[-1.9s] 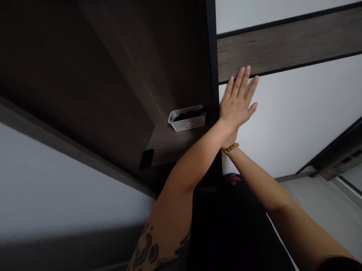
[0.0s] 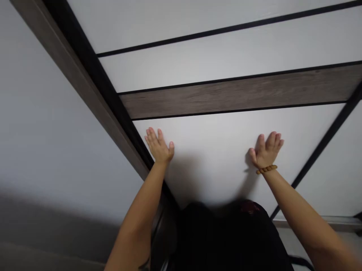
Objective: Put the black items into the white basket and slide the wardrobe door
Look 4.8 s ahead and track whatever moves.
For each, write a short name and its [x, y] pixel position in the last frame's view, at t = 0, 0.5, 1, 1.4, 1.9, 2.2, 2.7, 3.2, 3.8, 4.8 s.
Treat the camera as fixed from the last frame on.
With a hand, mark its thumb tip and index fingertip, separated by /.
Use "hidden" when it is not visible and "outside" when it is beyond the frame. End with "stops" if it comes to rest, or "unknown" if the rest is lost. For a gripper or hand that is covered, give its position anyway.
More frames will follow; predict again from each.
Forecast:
white sliding wardrobe door with wood stripe: [229, 129] [232, 126] [238, 126] [238, 126] [238, 126] [238, 126] [229, 125] [233, 128] [235, 131] [249, 128]
right hand: [252, 149]/[261, 133] [245, 148]/[253, 133] [250, 149]/[254, 130] unknown

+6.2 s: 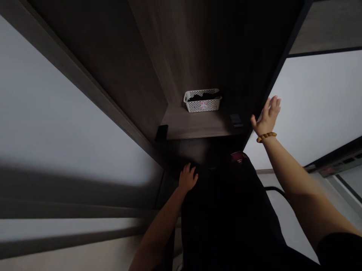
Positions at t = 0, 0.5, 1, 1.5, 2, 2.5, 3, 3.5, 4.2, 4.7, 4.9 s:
white sliding wardrobe door with wood stripe: [328, 79] [350, 79] [329, 84] [336, 87] stops
white perforated plastic basket: [203, 101] [203, 101] [203, 101] [203, 101] [197, 96] [199, 102] [201, 112] [201, 116] [199, 118] [201, 114] [202, 112]
black folded umbrella: [204, 96] [204, 96] [204, 96] [204, 96] [204, 96] [204, 96] [204, 96] [204, 96] [202, 111] [219, 176] [221, 173]
left hand: [196, 174]/[195, 167] [196, 171]/[196, 165] [190, 167]/[192, 162] [184, 129]/[184, 122] [191, 102]/[184, 100] [193, 109]/[185, 107] [193, 121]/[185, 119] [190, 126]/[185, 123] [188, 126]/[181, 120] [190, 124]/[185, 117] [193, 121]/[185, 113]
right hand: [252, 116]/[268, 97] [265, 116]/[282, 98] [264, 114]/[282, 101] [205, 104]/[209, 95] [204, 100]/[211, 97] [208, 107]/[214, 104] [211, 119]/[220, 116] [212, 120]/[221, 118] [207, 113]/[208, 104] [225, 189]/[220, 182] [228, 195]/[221, 176]

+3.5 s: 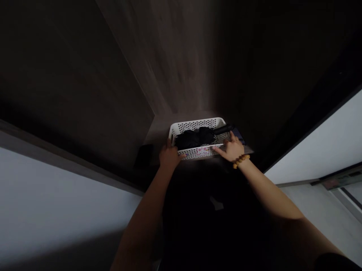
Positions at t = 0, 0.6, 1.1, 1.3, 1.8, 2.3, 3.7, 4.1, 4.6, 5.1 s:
white sliding wardrobe door with wood stripe: [334, 135] [334, 135] [334, 135] [334, 135] outside outside outside outside outside outside
black folded umbrella: [200, 137] [195, 131] [231, 236] [235, 234] [244, 230] [256, 250] hidden [322, 260] stops
left hand: [184, 156]/[176, 151] [181, 155]/[171, 147] [184, 152]/[176, 143] [188, 149]/[176, 139] [245, 242]/[244, 227] [252, 262]/[251, 251] [267, 202]/[278, 181] [246, 167]/[258, 136] [231, 174]/[252, 139] [226, 174]/[216, 138]
right hand: [215, 147]/[225, 143] [207, 138]/[207, 125] [245, 268]/[235, 250] outside/[235, 239] [297, 153]/[319, 139] [285, 166]/[302, 149] [239, 193]/[232, 172] [284, 187]/[295, 156] [330, 149]/outside [328, 153]/[355, 128]

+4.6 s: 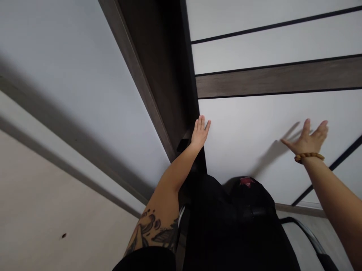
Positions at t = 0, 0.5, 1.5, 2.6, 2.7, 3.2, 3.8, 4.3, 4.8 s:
white sliding wardrobe door with wood stripe: [277, 109] [278, 109] [269, 107] [273, 102] [273, 102] [273, 102] [267, 101] [266, 101] [270, 102]
left hand: [206, 135]/[211, 118] [207, 139]/[201, 119] [211, 133]/[195, 118] [218, 124]/[214, 138] [219, 123]/[220, 142] [233, 126]/[227, 136] [225, 118]/[206, 97] [218, 121]/[205, 101] [212, 127]/[201, 106]
right hand: [281, 139]/[307, 121] [278, 141]/[297, 125] [269, 143]/[283, 125] [278, 139]/[274, 146] [291, 136]/[281, 152] [301, 126]/[294, 143] [272, 126]/[277, 104] [273, 124]/[279, 104] [283, 124]/[295, 104]

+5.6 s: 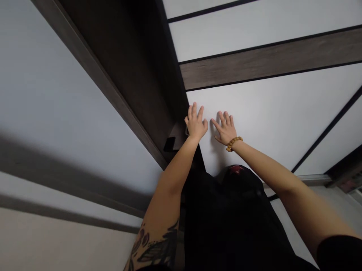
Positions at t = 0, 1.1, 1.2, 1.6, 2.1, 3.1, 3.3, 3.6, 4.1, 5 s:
white sliding wardrobe door with wood stripe: [266, 92] [279, 95] [281, 94] [291, 95] [288, 94] [252, 100] stops
white perforated plastic basket: hidden [197, 130] [197, 130] [197, 130] [197, 130] [195, 123] [194, 124] [195, 121] [195, 115] [197, 113]
black folded umbrella: [235, 197] [231, 201] [231, 200] [227, 200] [213, 164] [202, 128] [200, 128] [200, 122] [199, 115] [199, 111]
left hand: [205, 120]/[202, 107] [209, 220]/[212, 192] [209, 218]/[211, 190] [203, 213]/[207, 194] [195, 163]/[197, 152] [192, 127]/[186, 122] [193, 127]/[187, 122] [193, 123]/[188, 120] [194, 116]/[189, 114] [193, 111]/[190, 110]
right hand: [215, 137]/[211, 118] [224, 132]/[229, 117] [227, 131]/[233, 116] [237, 130]/[246, 114] [245, 128]/[254, 117] [204, 130]/[208, 122] [197, 122]/[203, 116] [198, 119]/[203, 114] [197, 112]/[203, 109] [198, 109]/[204, 107]

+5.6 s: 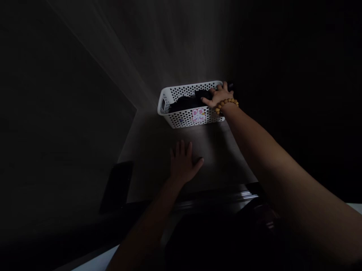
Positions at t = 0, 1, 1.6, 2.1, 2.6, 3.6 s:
white perforated plastic basket: [192, 105] [202, 114] [202, 114] [202, 114] [202, 114] hidden
left hand: [203, 160]/[191, 143] [211, 186]/[194, 165] [229, 245]/[204, 213] unknown

